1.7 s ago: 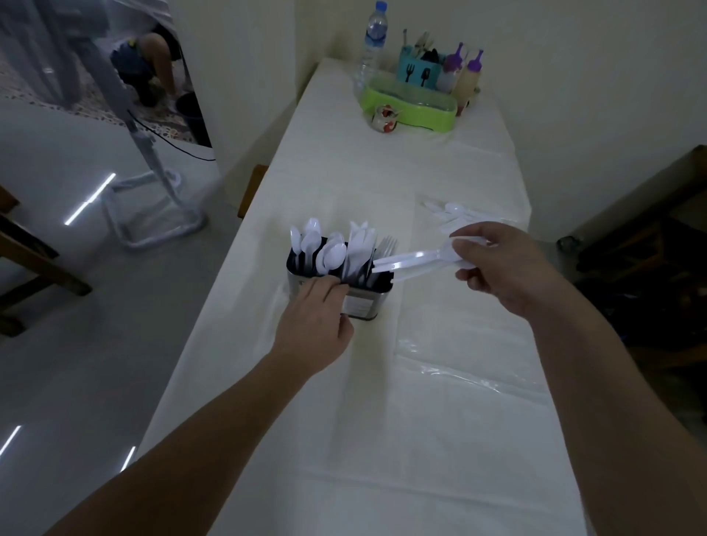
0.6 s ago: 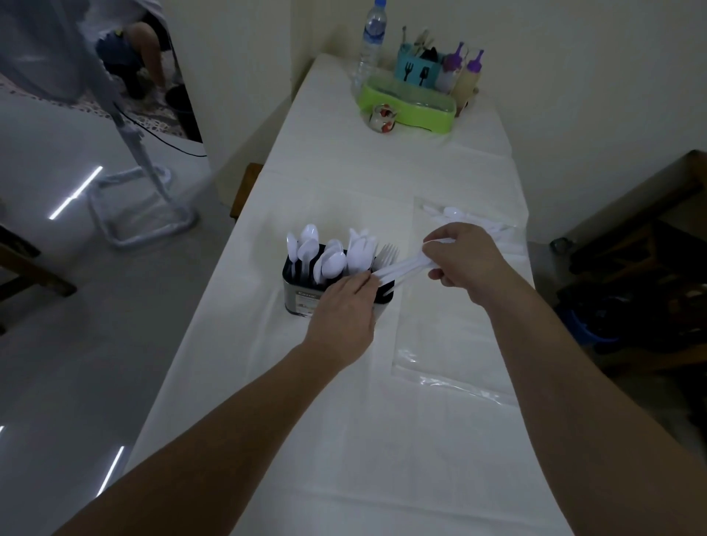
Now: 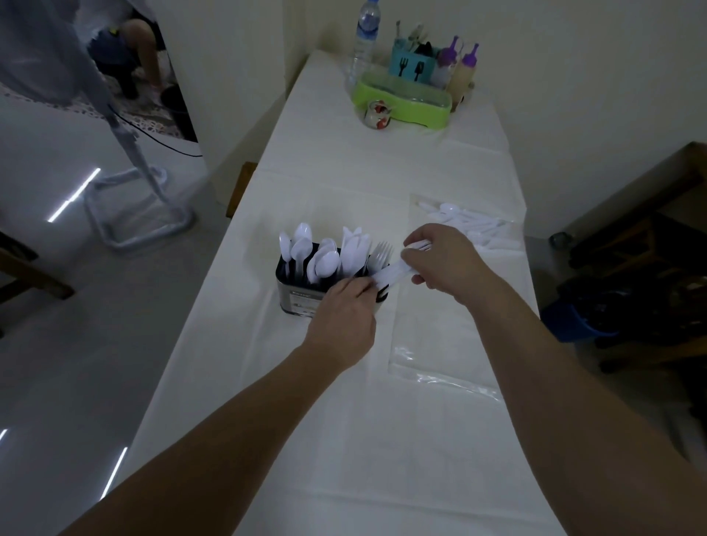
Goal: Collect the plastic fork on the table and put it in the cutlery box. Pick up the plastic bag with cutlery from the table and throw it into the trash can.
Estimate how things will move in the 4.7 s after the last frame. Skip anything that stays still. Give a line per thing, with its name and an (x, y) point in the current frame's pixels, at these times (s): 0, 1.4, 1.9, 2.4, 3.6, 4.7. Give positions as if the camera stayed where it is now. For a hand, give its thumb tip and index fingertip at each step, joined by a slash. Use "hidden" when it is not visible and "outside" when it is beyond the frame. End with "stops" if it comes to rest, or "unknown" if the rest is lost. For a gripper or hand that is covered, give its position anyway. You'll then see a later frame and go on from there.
small bunch of white plastic forks: (395, 271) (375, 278) (381, 282) hidden hidden hidden
clear plastic bag: (455, 298) (455, 298) (455, 298) (455, 298) (467, 310) (384, 397)
bunch of white plastic spoons: (466, 223) (466, 223) (466, 223) (466, 223) (475, 254) (467, 366)
left hand: (367, 310)/(373, 294) (338, 341)/(347, 299) (390, 356)/(393, 321) (421, 375)/(418, 342) (412, 395)/(423, 379) (292, 427)/(291, 411)
right hand: (410, 252)/(404, 248) (376, 282)/(395, 265) (454, 343)/(472, 314) (508, 382)/(520, 350) (515, 450)/(505, 425) (305, 484)/(314, 486)

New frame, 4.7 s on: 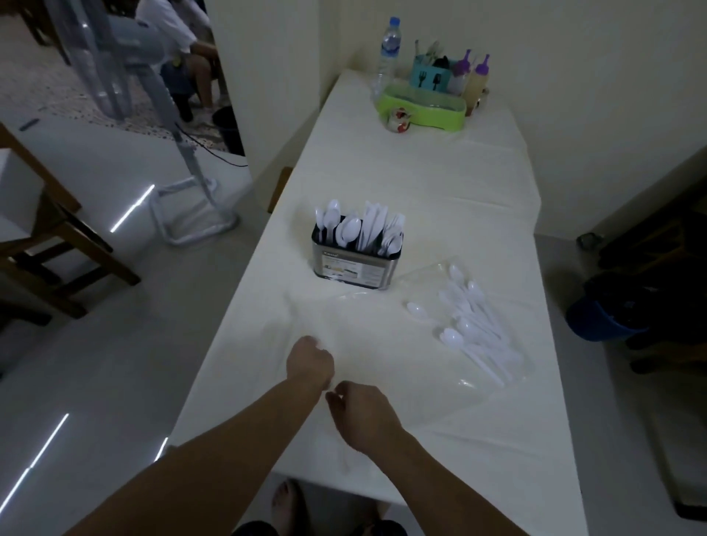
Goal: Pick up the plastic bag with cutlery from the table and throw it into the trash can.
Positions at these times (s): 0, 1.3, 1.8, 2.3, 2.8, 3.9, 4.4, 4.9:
bunch of white plastic spoons: (473, 326) (459, 324) (463, 324) (463, 329) (438, 334) (385, 354) (381, 359) (361, 361)
left hand: (323, 354)/(321, 346) (310, 357)/(297, 349) (338, 376)/(326, 347) (372, 371)/(346, 351) (386, 373)/(365, 345) (346, 390)/(328, 369) (318, 387)/(310, 359) (315, 389)/(309, 359)
right hand: (332, 387)/(339, 396) (504, 323)/(497, 310) (502, 308)/(499, 314) (496, 300)/(493, 303) (485, 299)/(479, 305) (475, 271)/(469, 277) (419, 293)/(410, 300) (424, 301)/(419, 326)

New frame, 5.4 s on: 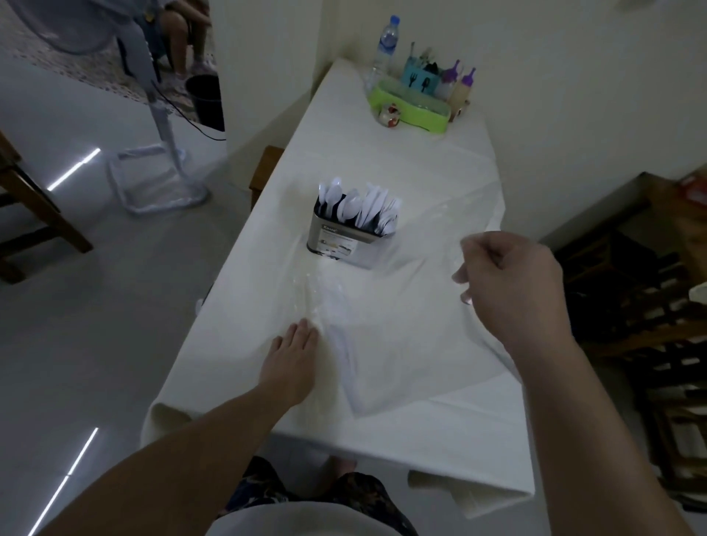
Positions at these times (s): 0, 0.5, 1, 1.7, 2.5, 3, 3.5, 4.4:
clear plastic bag: (403, 315) (394, 316) (399, 317) (406, 318) (417, 353) (409, 356) (408, 361) (403, 354)
bunch of white plastic spoons: (339, 337) (322, 332) (322, 330) (327, 333) (338, 340) (337, 332) stops
left hand: (303, 355)/(311, 323) (308, 353)/(308, 325) (311, 354)/(310, 328) (314, 351)/(312, 327) (317, 353)/(313, 328) (315, 351)/(313, 320) (296, 343)/(304, 327) (300, 339)/(304, 351)
right hand: (477, 241)/(460, 257) (470, 223)/(453, 239) (475, 227)/(460, 244) (493, 229)/(477, 245) (514, 332)/(533, 324) (346, 358)/(350, 343) (311, 351)/(316, 351) (315, 352)/(317, 360)

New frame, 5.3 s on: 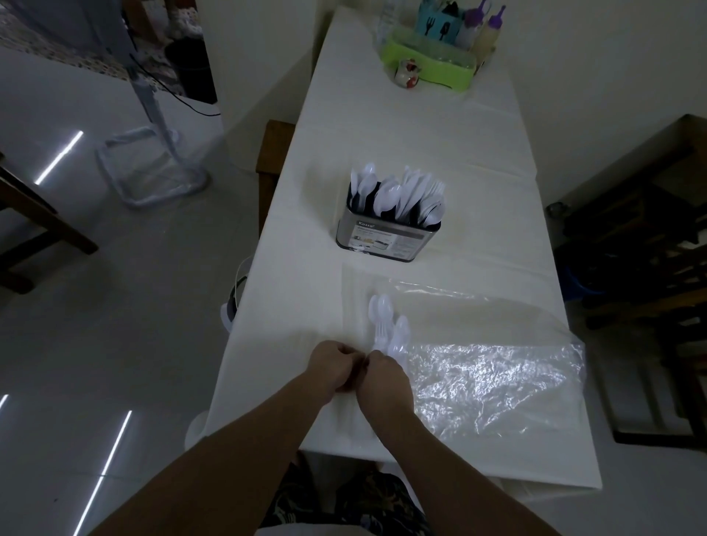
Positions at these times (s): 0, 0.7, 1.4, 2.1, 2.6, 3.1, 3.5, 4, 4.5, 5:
bunch of white plastic spoons: (388, 332) (386, 330) (387, 330) (387, 346) (385, 346) (386, 346) (389, 354) (397, 345) (398, 337) (399, 335)
left hand: (365, 356)/(365, 363) (360, 360)/(361, 369) (356, 369)/(355, 360) (333, 412)/(358, 391) (327, 433)/(350, 400) (328, 434)/(352, 397) (331, 428)/(354, 395) (374, 384)/(376, 386) (387, 392)/(401, 385) (391, 385)/(408, 378)
right hand: (368, 363)/(368, 362) (372, 362)/(371, 361) (383, 357)/(380, 361) (371, 383)/(375, 390) (384, 389)/(385, 394) (416, 390)/(412, 400) (417, 391)/(419, 406) (410, 389)/(415, 406) (421, 393)/(421, 411) (429, 392)/(427, 409)

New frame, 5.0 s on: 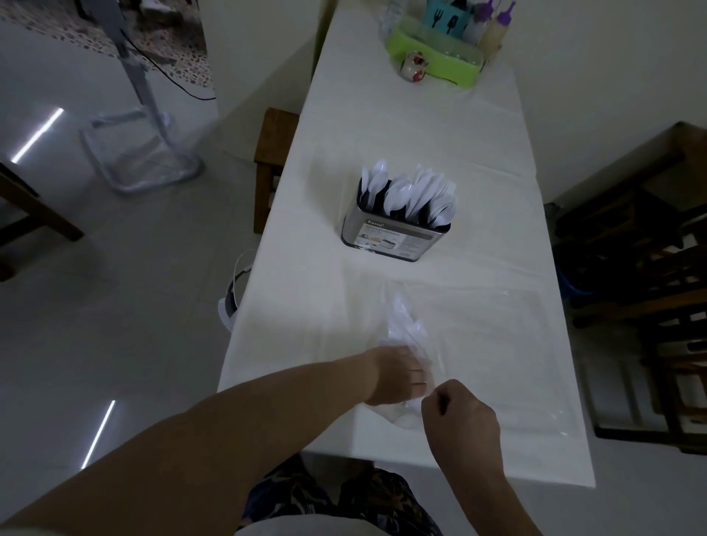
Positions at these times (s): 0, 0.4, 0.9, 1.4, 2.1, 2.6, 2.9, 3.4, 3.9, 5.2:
clear plastic bag: (464, 356) (464, 356) (468, 358) (466, 356) (470, 362) (472, 368) (471, 371) (472, 370) (474, 369) (483, 368)
bunch of white plastic spoons: (407, 337) (400, 331) (387, 325) (374, 319) (365, 327) (364, 336) (370, 329) (364, 328) (358, 331) (337, 312)
left hand: (396, 387)/(414, 379) (377, 380)/(389, 378) (373, 370)/(373, 375) (355, 369)/(353, 370) (330, 372)/(362, 364) (332, 353)/(315, 331) (386, 353)/(332, 320) (375, 349)/(352, 338) (336, 355)/(336, 346) (331, 338)/(319, 335)
right hand: (440, 397)/(438, 414) (443, 394)/(443, 408) (438, 390)/(436, 404) (422, 380)/(422, 394) (413, 383)/(414, 393) (413, 386)/(412, 394) (411, 385)/(411, 393) (412, 384)/(412, 392) (415, 383)/(415, 391) (426, 384)/(428, 393)

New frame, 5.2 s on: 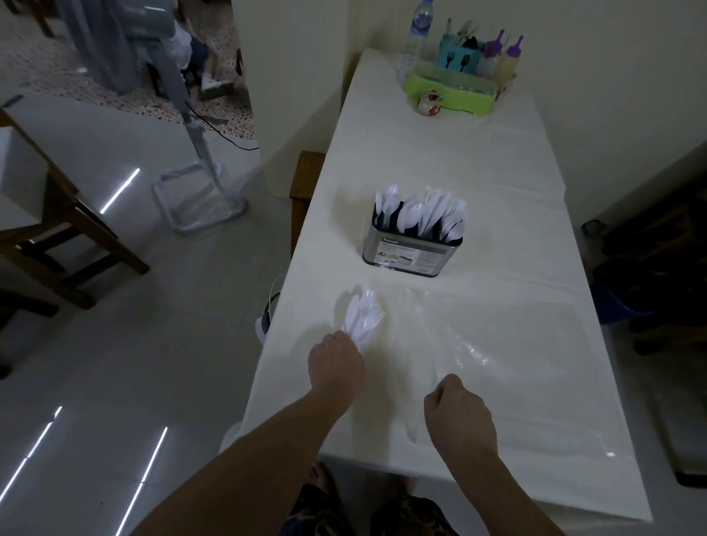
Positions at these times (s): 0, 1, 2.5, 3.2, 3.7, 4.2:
clear plastic bag: (497, 374) (503, 374) (507, 355) (534, 289) (530, 241) (519, 231)
bunch of white plastic spoons: (358, 324) (354, 329) (346, 343) stops
left hand: (352, 347)/(341, 345) (359, 359)/(346, 363) (426, 363)/(426, 381) (466, 346)/(469, 355) (494, 310)/(492, 315) (497, 303)/(507, 315)
right hand: (440, 390)/(443, 399) (423, 383)/(425, 392) (527, 418)/(518, 431) (603, 311)/(590, 305) (598, 257)/(588, 251) (528, 285)/(533, 271)

